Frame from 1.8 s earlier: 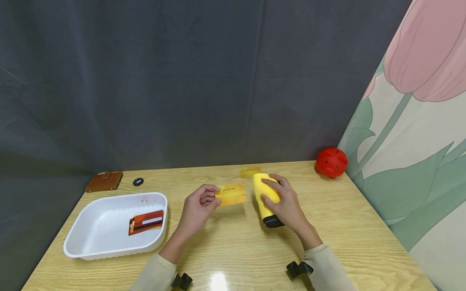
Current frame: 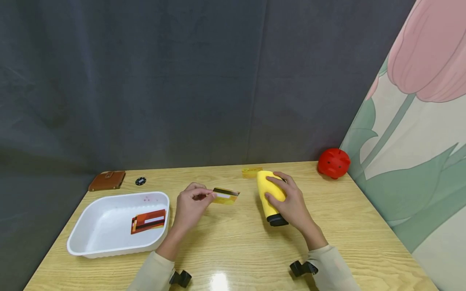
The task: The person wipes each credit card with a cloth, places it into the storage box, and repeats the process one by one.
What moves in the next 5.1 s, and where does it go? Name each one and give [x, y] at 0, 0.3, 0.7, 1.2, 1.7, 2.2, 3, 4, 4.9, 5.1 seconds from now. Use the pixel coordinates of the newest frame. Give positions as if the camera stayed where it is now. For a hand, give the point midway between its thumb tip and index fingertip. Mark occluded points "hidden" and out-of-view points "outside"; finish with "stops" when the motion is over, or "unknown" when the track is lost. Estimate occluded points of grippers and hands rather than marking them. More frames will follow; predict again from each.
folded yellow cloth with black edge: [271, 197] [271, 197] [269, 198] [255, 206] [245, 214] [247, 212] [267, 198] [277, 193] stops
yellow credit card: [224, 196] [225, 195] [225, 196] [231, 196] [226, 200] [228, 200] [234, 196] [179, 187] [140, 207] [142, 208]
left hand: [221, 194] [219, 190] [223, 195] [229, 198] [232, 201] [234, 201] [229, 197] [171, 188] [134, 204] [136, 205]
right hand: [272, 188] [272, 187] [270, 188] [254, 196] [242, 204] [245, 202] [268, 188] [279, 182] stops

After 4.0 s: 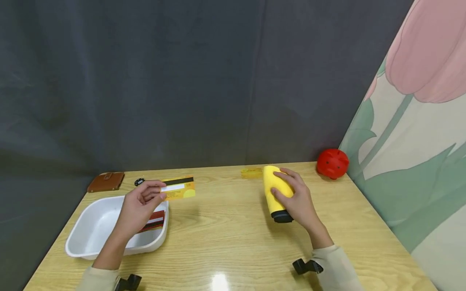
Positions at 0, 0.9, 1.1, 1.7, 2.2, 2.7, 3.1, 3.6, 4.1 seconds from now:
folded yellow cloth with black edge: [277, 194] [278, 194] [277, 195] [276, 195] [276, 195] [276, 195] [277, 194] [282, 193] [287, 190]
yellow credit card: [178, 188] [139, 208] [141, 210] [148, 212] [148, 211] [145, 224] stops
left hand: [170, 189] [133, 205] [135, 207] [144, 209] [142, 208] [141, 208] [147, 201] [209, 178] [242, 176]
right hand: [278, 182] [279, 182] [279, 183] [278, 183] [277, 183] [278, 183] [279, 183] [284, 180] [289, 179]

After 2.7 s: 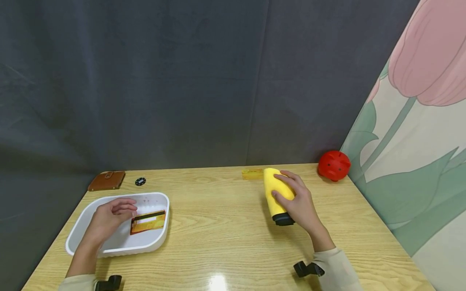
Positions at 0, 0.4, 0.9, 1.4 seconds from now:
folded yellow cloth with black edge: [277, 196] [278, 195] [283, 194] [288, 192]
left hand: [142, 207] [148, 201] [210, 178] [243, 177]
right hand: [279, 185] [280, 184] [285, 181] [290, 180]

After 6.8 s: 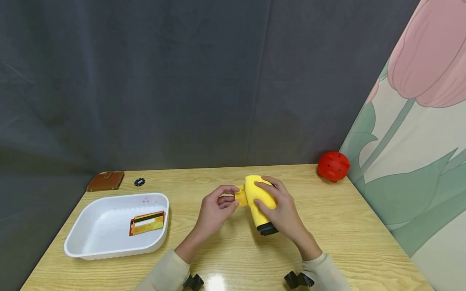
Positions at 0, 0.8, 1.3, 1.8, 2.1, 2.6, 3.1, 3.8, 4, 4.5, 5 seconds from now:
folded yellow cloth with black edge: [260, 205] [281, 194] [281, 193] [281, 194] [281, 194] [281, 194] [280, 194] [263, 204] [260, 207] [250, 214] [254, 211]
yellow credit card: [241, 196] [240, 187] [237, 186] [234, 187] [232, 186] [228, 179] [231, 183] [238, 191] [237, 193] [231, 193] [234, 196]
left hand: [244, 197] [234, 190] [232, 187] [228, 185] [225, 183] [219, 180] [226, 185] [237, 192] [238, 193] stops
right hand: [260, 194] [283, 182] [283, 183] [283, 183] [283, 183] [284, 182] [282, 183] [263, 193] [258, 196] [247, 204] [252, 200]

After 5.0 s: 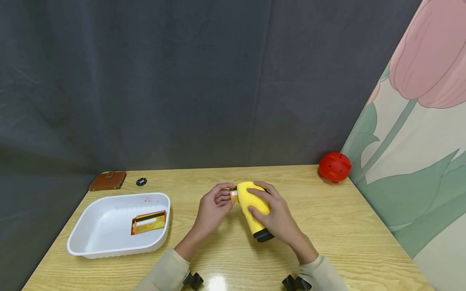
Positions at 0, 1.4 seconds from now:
folded yellow cloth with black edge: [254, 211] [289, 193]
yellow credit card: [234, 196] [161, 187]
left hand: [241, 195] [152, 188]
right hand: [253, 200] [290, 180]

